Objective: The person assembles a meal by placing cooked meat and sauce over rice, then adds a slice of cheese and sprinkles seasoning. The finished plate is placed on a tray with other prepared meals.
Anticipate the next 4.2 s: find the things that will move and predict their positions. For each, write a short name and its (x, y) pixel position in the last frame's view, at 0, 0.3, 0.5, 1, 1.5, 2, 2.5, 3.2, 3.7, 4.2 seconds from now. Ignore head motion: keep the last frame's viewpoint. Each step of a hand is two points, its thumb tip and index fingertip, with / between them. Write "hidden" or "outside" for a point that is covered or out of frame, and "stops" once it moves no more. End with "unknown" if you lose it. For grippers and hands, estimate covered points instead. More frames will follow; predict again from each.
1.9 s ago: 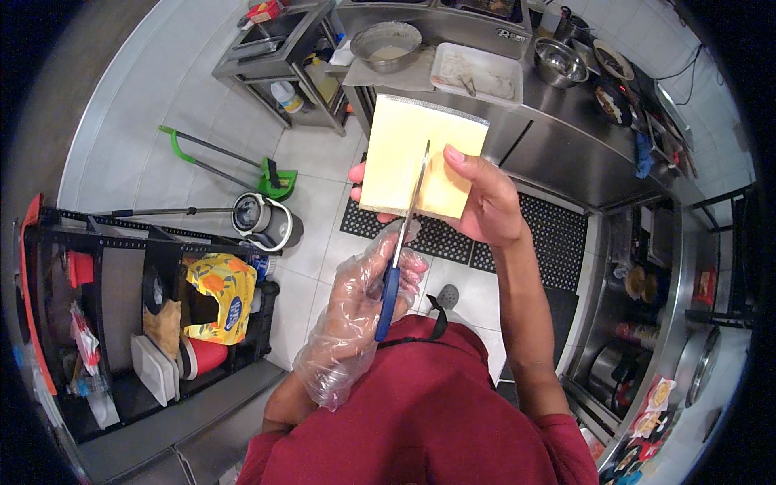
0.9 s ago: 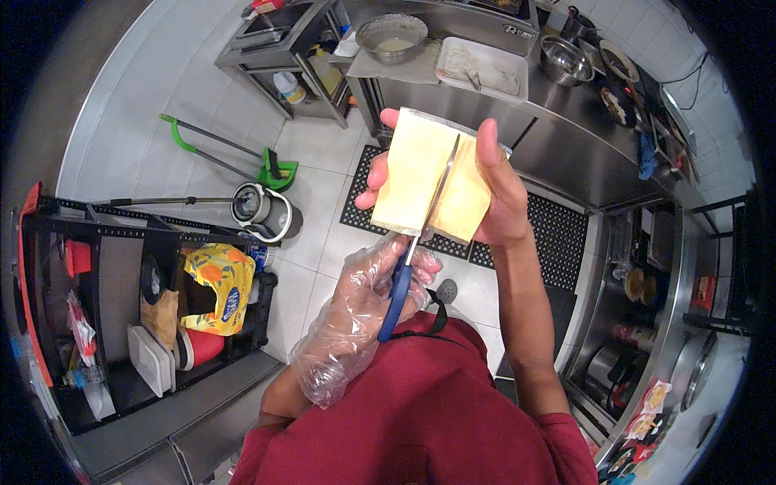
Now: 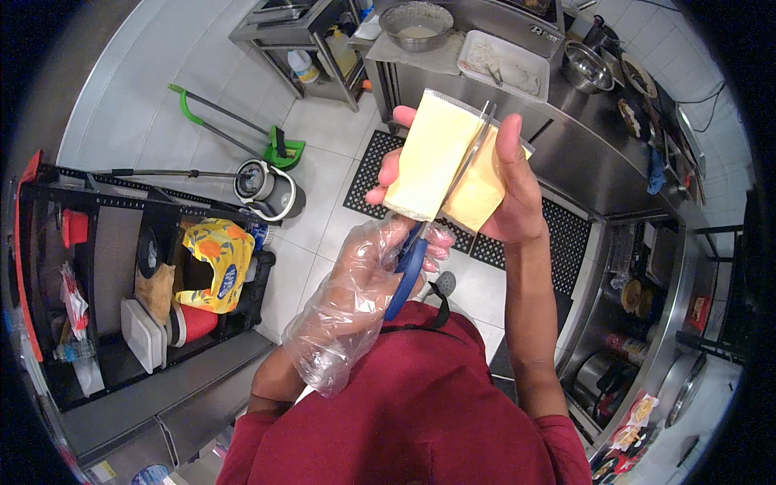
blue-handled scissors: (424, 230) (424, 235) (424, 230) (418, 228) (418, 223) (419, 216) (433, 209) (171, 338) hidden hidden
half slice of yellow cheese: (433, 155) (427, 161) (422, 152) (410, 157) (412, 153) (411, 152) (424, 157) (432, 188) (369, 174) (244, 217)
half slice of yellow cheese: (481, 182) (477, 187) (471, 184) (460, 178) (463, 181) (464, 177) (475, 177) (434, 172) (369, 161) (235, 202)
left hand: (420, 274)/(431, 221) (412, 279)/(425, 227) (406, 261)/(417, 223) (401, 249)/(417, 229) (409, 263)/(416, 212) (415, 261)/(419, 199) (434, 265)/(432, 193) (168, 335)/(173, 329) (49, 217)/(47, 216) (90, 241)/(81, 234)
right hand: (523, 107)/(390, 110) (535, 106)/(402, 90) (516, 105)/(388, 102) (496, 137)/(473, 142) (475, 130)/(456, 133) (477, 132)/(454, 130) (495, 127)/(439, 94) (431, 166)/(428, 151) (367, 161)/(366, 159) (240, 220)/(240, 205)

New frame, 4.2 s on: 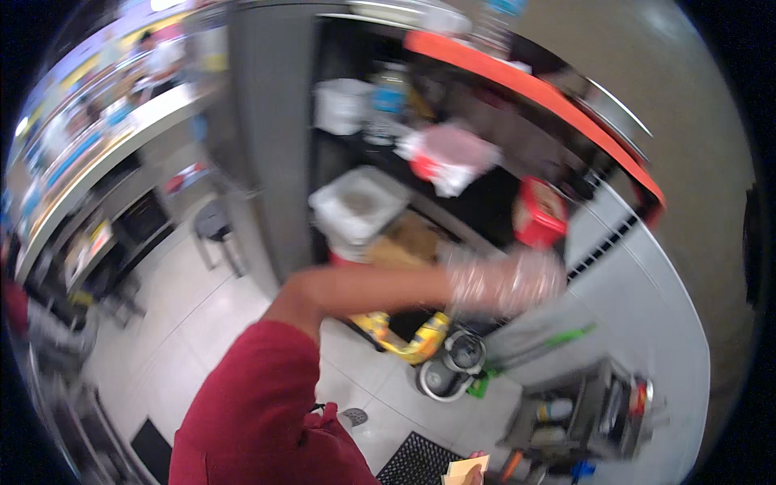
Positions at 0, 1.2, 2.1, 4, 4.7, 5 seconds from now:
half slice of yellow cheese: (460, 472) (211, 86) (150, 174) hidden hidden hidden
half slice of yellow cheese: (475, 467) (212, 291) (207, 282) hidden hidden hidden
steel freezer door: (212, 91) (257, 73) (268, 173) (228, 199) (141, 149) (143, 111)
left hand: (532, 302)/(549, 293) (207, 91)/(213, 91) (148, 173)/(156, 175) (299, 132)/(307, 122) (73, 236)/(89, 199) (120, 179)/(126, 152)
right hand: (460, 472)/(470, 464) (227, 278)/(221, 273) (214, 252)/(227, 231) (256, 182)/(264, 184) (135, 227)/(147, 221) (127, 279)/(134, 266)

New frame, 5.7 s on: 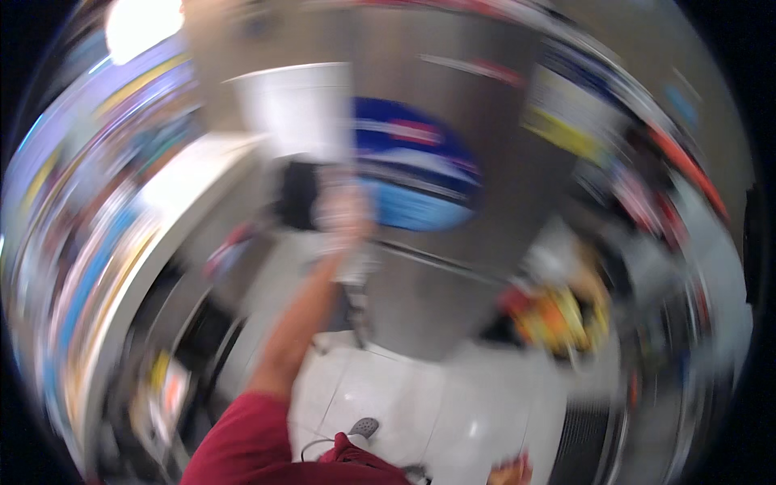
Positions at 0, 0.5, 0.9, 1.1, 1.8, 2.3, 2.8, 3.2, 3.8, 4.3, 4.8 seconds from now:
left hand: (354, 196)/(339, 176) outside unknown
right hand: (524, 459)/(516, 448) outside unknown

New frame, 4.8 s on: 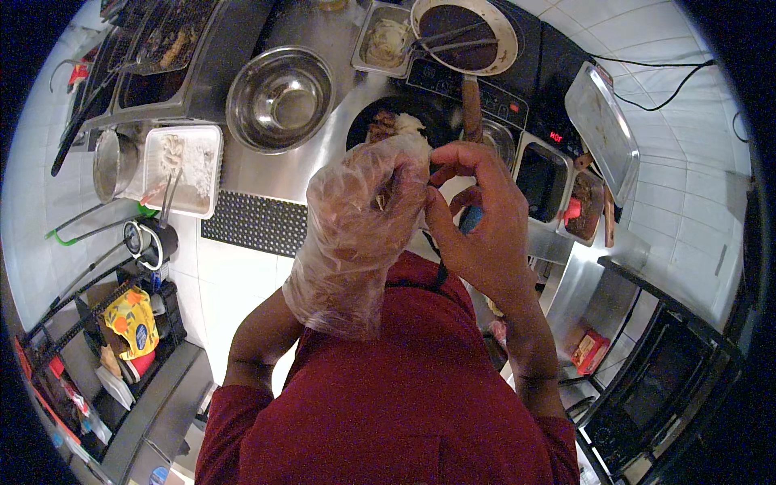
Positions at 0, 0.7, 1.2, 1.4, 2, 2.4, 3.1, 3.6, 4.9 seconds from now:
half slice of yellow cheese: hidden hidden (436, 175) (433, 170) (440, 144) (456, 130) (447, 136) (442, 127) (425, 116)
clear plastic cheese wrapper: hidden hidden (448, 169) (443, 164) (441, 137) (461, 127) (455, 133) (451, 126) (433, 116)
left hand: (418, 174)/(415, 157) (420, 173)/(420, 158) (398, 160)/(399, 159) (392, 145)/(399, 150) (433, 180)/(419, 154) (433, 184)/(443, 142) (431, 179)/(414, 132) (439, 174)/(437, 150) (438, 143)/(441, 125)
right hand: (430, 188)/(438, 157) (439, 172)/(449, 159) (483, 148)/(480, 147) (489, 144)/(477, 142) (491, 137)/(482, 137) (505, 130)/(493, 125) (467, 149)/(455, 133) (452, 160)/(450, 133) (449, 170)/(464, 155)

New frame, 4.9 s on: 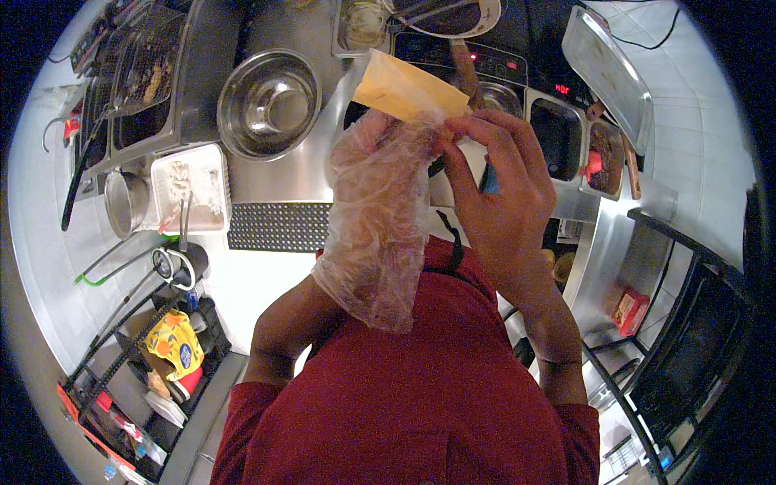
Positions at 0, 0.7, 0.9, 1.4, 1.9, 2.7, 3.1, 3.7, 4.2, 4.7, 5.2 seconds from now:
half slice of yellow cheese: (410, 92) (420, 105) (421, 116) (417, 138) (416, 163) (433, 163) (424, 130) (390, 128) (404, 132) (391, 126) (387, 129)
clear plastic cheese wrapper: (418, 90) (436, 103) (437, 115) (447, 141) (458, 158) (462, 153) (439, 116) (395, 117) (414, 120) (413, 116) (401, 117)
left hand: (430, 117)/(431, 98) (449, 128)/(451, 116) (449, 129)/(445, 111) (436, 158)/(447, 142) (442, 182)/(451, 178) (401, 202)/(408, 189) (352, 197)/(358, 186) (337, 199)/(343, 192) (331, 197)/(338, 191) (394, 182)/(397, 158) (403, 182)/(407, 165)
right hand: (448, 144)/(460, 126) (464, 146)/(473, 137) (468, 152)/(475, 144) (482, 157)/(495, 148) (476, 158)/(485, 135) (468, 152)/(441, 144) (438, 118)/(434, 114) (392, 134)/(387, 119) (414, 118)/(418, 108) (419, 109)/(417, 100) (401, 108)/(398, 97)

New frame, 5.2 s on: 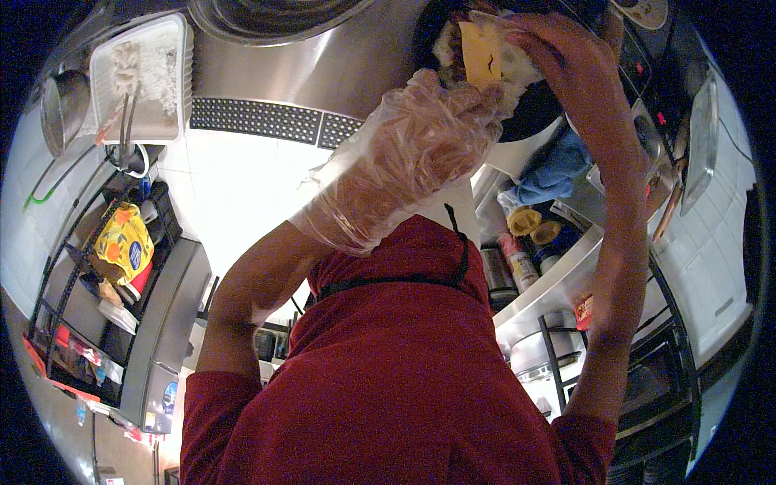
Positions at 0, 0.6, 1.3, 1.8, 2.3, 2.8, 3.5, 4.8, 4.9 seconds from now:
half slice of yellow cheese: (481, 53) (478, 46) (477, 43) (468, 33) (470, 38) (472, 35) (471, 32) (571, 93) (571, 93)
clear plastic cheese wrapper: (509, 48) (516, 46) (523, 43) (507, 31) (517, 48) (523, 39) (544, 39) hidden hidden
left hand: (473, 134)/(487, 113) (493, 105)/(514, 80) (475, 117)/(475, 104) (475, 112)/(482, 98) (476, 116)/(489, 96) (480, 115)/(493, 96) (462, 108)/(471, 93) (572, 53)/(548, 24) (580, 51)/(551, 20)
right hand: (520, 39)/(514, 19) (504, 11)/(504, 3) (489, 5)/(487, 11) outside/(499, 3) (491, 0)/(502, 11) outside/(502, 1) outside (655, 149)/(650, 146) (651, 143)/(647, 141)

